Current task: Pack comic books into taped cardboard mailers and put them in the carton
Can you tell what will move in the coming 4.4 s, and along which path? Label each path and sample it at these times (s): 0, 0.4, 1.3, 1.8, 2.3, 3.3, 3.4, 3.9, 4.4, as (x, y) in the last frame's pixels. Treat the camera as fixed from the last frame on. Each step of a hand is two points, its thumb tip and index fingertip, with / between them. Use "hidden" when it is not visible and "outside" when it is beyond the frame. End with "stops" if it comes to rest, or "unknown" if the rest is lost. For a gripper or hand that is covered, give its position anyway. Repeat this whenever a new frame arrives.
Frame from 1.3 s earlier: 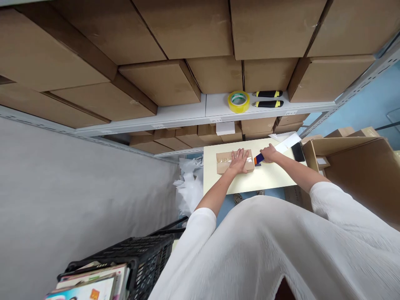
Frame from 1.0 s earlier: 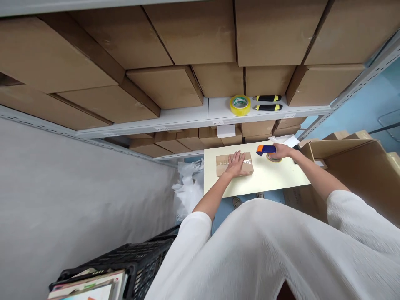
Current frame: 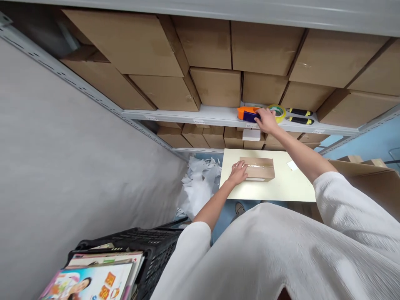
small taped cardboard mailer: (257, 169) (254, 168) (257, 183) (262, 187) (248, 182) stops
white shipping label: (292, 166) (292, 166) (292, 166) (292, 166) (292, 166) (303, 161) (302, 161) (307, 165) (310, 162)
white label backing strip: (324, 168) (324, 168) (324, 168) (324, 168) (324, 168) (311, 156) (310, 156) (318, 154) (328, 149)
left hand: (173, 172)/(176, 164) (173, 172)/(175, 164) (178, 175)/(175, 161) (183, 173)/(181, 159) (214, 170)/(215, 160) (227, 168)/(226, 162) (227, 168)/(226, 162) (228, 163)/(226, 157) (225, 154)/(226, 152)
right hand: (182, 117)/(181, 110) (182, 118)/(181, 107) (183, 175)/(185, 163) (192, 172)/(194, 161) (220, 170)/(220, 162) (233, 157)/(234, 152) (234, 157)/(235, 151) (233, 156)/(229, 153) (229, 154)/(226, 153)

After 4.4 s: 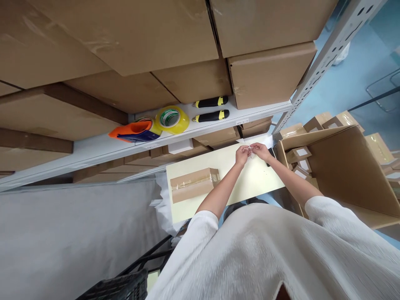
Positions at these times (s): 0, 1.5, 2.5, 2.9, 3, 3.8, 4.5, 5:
white shipping label: (249, 152) (241, 158) (240, 170) (236, 177) (235, 178) (224, 174) (212, 179) (214, 192)
white label backing strip: (259, 142) (254, 145) (255, 148) (255, 146) (255, 147) (253, 146) (250, 144) (256, 155)
left hand: (176, 148)/(176, 145) (174, 149)/(171, 148) (161, 149)/(161, 149) (154, 151)/(155, 151) (154, 152)/(155, 152) (154, 154)/(154, 155) (151, 155)/(151, 156) (147, 156)/(146, 157)
right hand: (179, 148)/(177, 146) (179, 147)/(180, 148) (193, 146)/(192, 147) (196, 146)/(195, 146) (197, 146)/(196, 146) (179, 167)/(176, 158) (175, 170)/(172, 161) (163, 164)/(163, 157)

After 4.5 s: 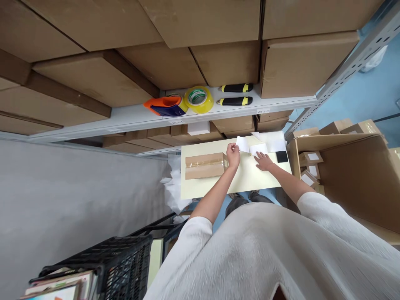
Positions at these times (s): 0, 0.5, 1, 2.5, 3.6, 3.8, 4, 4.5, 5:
small taped cardboard mailer: (206, 166) (206, 166) (206, 166) (206, 166) (191, 184) (188, 186) (190, 187) (183, 199) (174, 223)
white shipping label: (242, 145) (242, 147) (211, 170) (149, 207) (153, 201) (156, 199) (160, 201) (155, 216) (144, 243)
white label backing strip: (267, 146) (273, 161) stops
left hand: (164, 143)/(164, 144) (160, 143)/(160, 144) (135, 154)/(128, 150) (123, 163)/(119, 160) (126, 168)/(131, 163) (130, 172)/(134, 160) (131, 172)/(132, 159) (125, 173)/(124, 164) (124, 172)/(122, 159)
right hand: (184, 164)/(181, 155) (173, 154)/(174, 148) (159, 154)/(154, 151) (146, 162)/(145, 154) (137, 167)/(138, 160) (131, 173)/(135, 159) (138, 170)/(144, 156) (147, 167)/(152, 157) (149, 166)/(154, 158)

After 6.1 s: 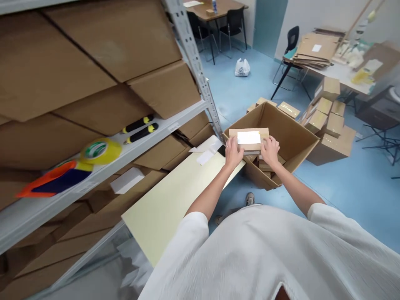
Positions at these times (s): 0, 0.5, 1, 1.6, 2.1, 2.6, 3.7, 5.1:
small taped cardboard mailer: (249, 141) (270, 161) (270, 161) (270, 161) hidden hidden hidden hidden
white shipping label: (249, 137) (270, 160) (270, 160) (270, 160) hidden hidden hidden hidden
left hand: (168, 146)/(165, 134) (184, 146)/(184, 136) (173, 154)/(174, 145) (126, 179)/(125, 167) (88, 209)/(82, 199) (86, 250)/(71, 247) outside outside
right hand: (190, 142)/(189, 138) (205, 148)/(205, 145) (189, 154)/(187, 152) (141, 170)/(140, 165) (100, 190)/(98, 186) (85, 226)/(81, 226) outside outside

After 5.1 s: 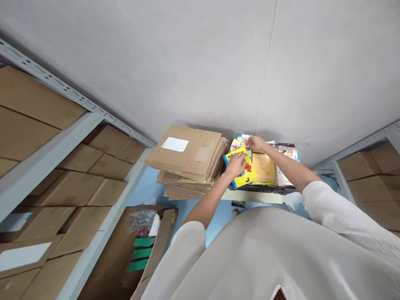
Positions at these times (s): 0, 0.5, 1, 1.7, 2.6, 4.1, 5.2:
small pink comic book: (248, 142) (243, 144) (250, 140) (260, 193) outside outside outside
yellow comic book with blue spine: (241, 167) (241, 172) (243, 174) (247, 203) (247, 203) hidden hidden
left hand: (171, 158)/(176, 155) (171, 159)/(177, 156) (172, 159)/(177, 157) (173, 148)/(174, 150) (286, 238)/(284, 231) (338, 266)/(325, 263) (334, 264)/(319, 260)
right hand: (178, 145)/(175, 144) (175, 147)/(177, 147) (184, 127)/(185, 127) (188, 151)/(191, 149) (308, 255)/(300, 254) (328, 274)/(326, 266) (317, 263)/(313, 257)

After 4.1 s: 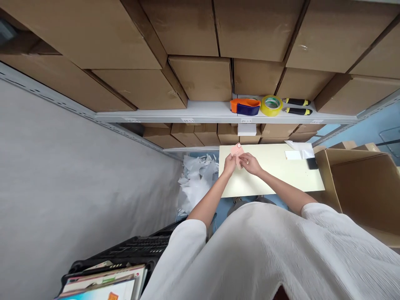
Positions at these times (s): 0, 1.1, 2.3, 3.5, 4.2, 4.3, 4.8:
small pink comic book: (238, 153) (233, 160) (210, 155) (206, 146) (220, 146) stops
left hand: (164, 150)/(165, 153) (163, 152)/(164, 156) (157, 173)/(158, 167) (153, 172)/(156, 161) (152, 179)/(155, 168) (152, 179)/(155, 169) (156, 184)/(154, 174)
right hand: (169, 159)/(165, 156) (164, 162)/(161, 162) (167, 168)/(165, 168) (165, 172)/(162, 161) (171, 178)/(167, 167) (172, 178)/(168, 168) (182, 177)/(178, 169)

